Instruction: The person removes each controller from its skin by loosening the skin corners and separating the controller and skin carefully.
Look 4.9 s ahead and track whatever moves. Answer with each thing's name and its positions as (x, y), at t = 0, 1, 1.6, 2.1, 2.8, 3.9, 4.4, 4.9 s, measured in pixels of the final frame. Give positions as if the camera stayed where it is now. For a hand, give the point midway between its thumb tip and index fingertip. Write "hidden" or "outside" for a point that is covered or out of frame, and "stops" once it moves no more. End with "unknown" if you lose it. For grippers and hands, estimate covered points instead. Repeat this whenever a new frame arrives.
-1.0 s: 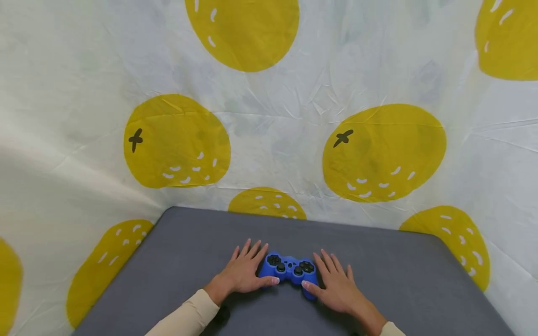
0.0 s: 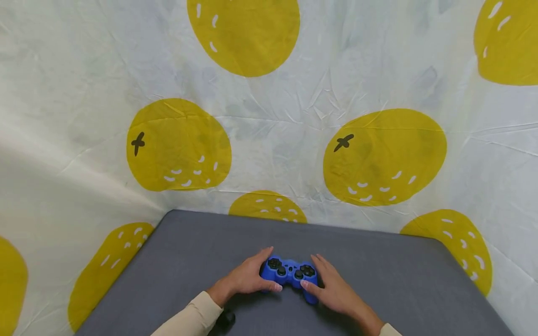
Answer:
game controller in blue silicone skin: (291, 273) (291, 274) (290, 272) (291, 271) (291, 266) (291, 259) (291, 255) (292, 251)
left hand: (282, 267) (281, 269) (281, 267) (280, 265) (281, 260) (281, 254) (281, 251) (281, 246)
right hand: (312, 271) (312, 276) (313, 275) (313, 273) (314, 269) (314, 262) (315, 258) (315, 254)

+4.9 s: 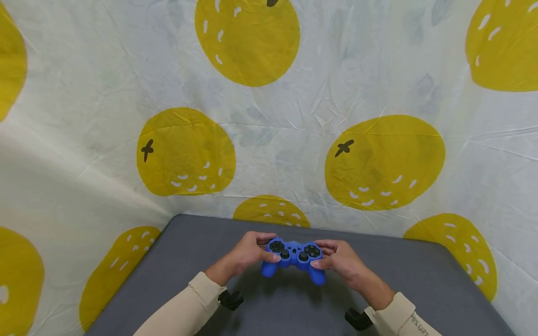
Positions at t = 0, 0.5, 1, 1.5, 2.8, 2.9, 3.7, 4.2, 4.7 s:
left hand: (284, 249) (285, 247) (285, 246) (286, 245) (287, 242) (288, 242) (286, 239) stops
right hand: (318, 256) (318, 254) (318, 253) (319, 252) (320, 248) (319, 248) (319, 245) stops

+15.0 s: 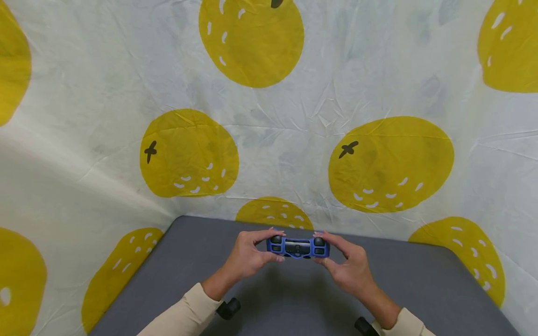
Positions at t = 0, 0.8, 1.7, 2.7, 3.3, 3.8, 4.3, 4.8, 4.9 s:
left hand: (290, 249) (293, 248) (292, 250) (289, 256) (289, 260) (290, 258) (292, 256) stops
right hand: (321, 250) (320, 250) (321, 254) (321, 260) (321, 262) (322, 261) (322, 260) stops

